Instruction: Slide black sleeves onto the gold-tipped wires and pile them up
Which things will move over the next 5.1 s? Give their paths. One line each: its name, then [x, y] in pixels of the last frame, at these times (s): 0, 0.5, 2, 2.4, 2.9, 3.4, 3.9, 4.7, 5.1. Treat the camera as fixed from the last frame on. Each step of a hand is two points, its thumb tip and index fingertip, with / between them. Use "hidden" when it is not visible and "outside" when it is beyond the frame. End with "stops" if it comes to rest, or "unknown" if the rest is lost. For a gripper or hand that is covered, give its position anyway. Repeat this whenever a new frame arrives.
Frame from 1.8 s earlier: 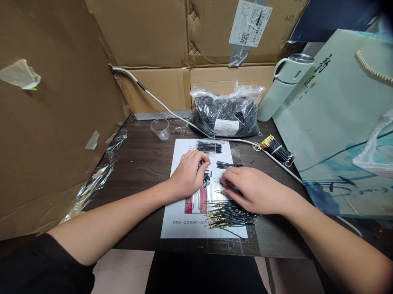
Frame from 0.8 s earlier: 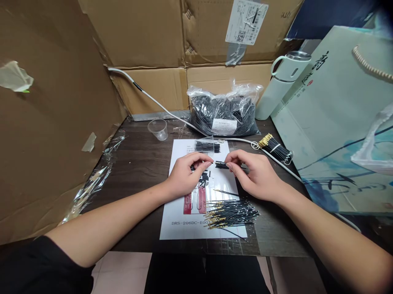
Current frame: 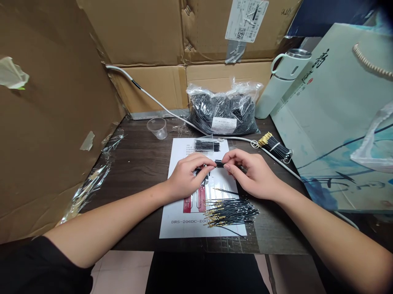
black gold-tipped wire: [226, 191] [226, 191] [226, 191] [226, 191] [226, 191] [223, 189] [224, 167] stops
left hand: [212, 167]/[217, 167] [213, 169]/[218, 169] [213, 169]/[214, 163] [209, 172]/[209, 168] [209, 174]/[210, 175] [210, 168]/[210, 170] [210, 163]/[212, 160] [212, 165]/[214, 164] [213, 168]/[216, 168]
right hand: [226, 166]/[224, 165] [225, 166]/[223, 166] [226, 165]/[224, 164] [231, 164]/[226, 161] [226, 181]/[229, 179] [224, 187]/[227, 191] [227, 170]/[223, 171] [226, 166]/[225, 171] [225, 166]/[224, 172]

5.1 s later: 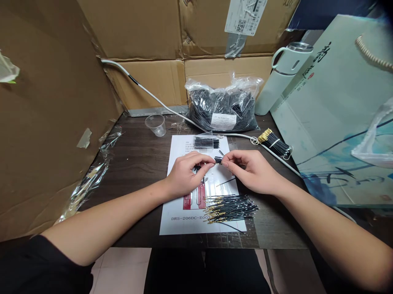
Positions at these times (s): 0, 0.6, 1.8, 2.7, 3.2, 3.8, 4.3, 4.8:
left hand: [213, 165]/[215, 165] [214, 167]/[217, 167] [213, 167]/[214, 167] [214, 168]/[214, 168] [200, 164]/[200, 164] [201, 181]/[206, 183] [209, 163]/[210, 164] [210, 163]/[211, 163]

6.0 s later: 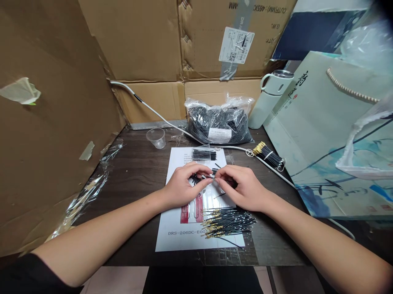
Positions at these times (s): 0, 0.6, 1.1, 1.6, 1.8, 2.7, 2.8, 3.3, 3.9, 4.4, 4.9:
black gold-tipped wire: [216, 178] [215, 177] [215, 176] [219, 170] hidden hidden hidden hidden hidden hidden hidden
black gold-tipped wire: [220, 195] [220, 195] [220, 195] [220, 195] [220, 195] [213, 178] [213, 177] hidden hidden hidden hidden
left hand: [210, 180]/[212, 175] [210, 179]/[211, 178] [208, 178]/[209, 171] [202, 176]/[204, 175] [202, 178]/[203, 177] [204, 181]/[205, 182] stops
right hand: [220, 180]/[218, 183] [219, 180]/[217, 183] [221, 178]/[219, 180] [223, 172]/[221, 173] [224, 180]/[222, 179] [218, 180]/[215, 180] [219, 178]/[214, 177] [243, 155]/[241, 159] [247, 160]/[246, 161] stops

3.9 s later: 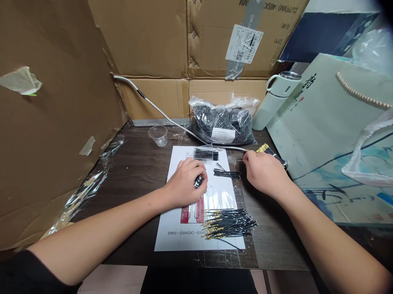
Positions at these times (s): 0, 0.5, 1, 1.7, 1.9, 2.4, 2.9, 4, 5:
left hand: [205, 179]/[205, 182] [205, 180]/[206, 182] [205, 180]/[206, 182] [205, 180]/[206, 182] [205, 180]/[205, 182] [205, 180]/[206, 182] [205, 180]/[206, 182] [218, 183]/[218, 178] [213, 175]/[212, 171]
right hand: [250, 162]/[248, 162] [250, 163]/[247, 164] [250, 163]/[246, 164] [248, 163]/[245, 163] [248, 162]/[244, 162] [246, 165]/[242, 163] [244, 157]/[242, 160] [223, 179]/[225, 178] [224, 174]/[222, 171]

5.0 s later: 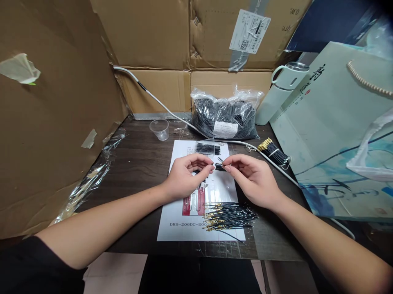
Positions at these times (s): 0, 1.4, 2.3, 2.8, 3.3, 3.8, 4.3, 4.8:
left hand: [214, 168]/[213, 165] [215, 170]/[214, 168] [215, 175]/[216, 175] [216, 175]/[216, 174] [215, 175]/[216, 173] [216, 175]/[215, 173] [205, 167]/[206, 168] [200, 175]/[204, 170]
right hand: [226, 168]/[223, 165] [227, 170]/[224, 172] [225, 174]/[222, 176] [224, 174]/[221, 176] [225, 173]/[221, 175] stops

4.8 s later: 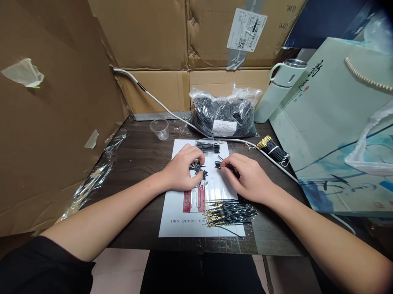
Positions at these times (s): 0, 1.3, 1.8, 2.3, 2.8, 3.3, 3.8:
left hand: [200, 173]/[203, 168] [205, 171]/[206, 173] [210, 169]/[210, 171] [211, 169]/[211, 170] [212, 171]/[213, 172] stops

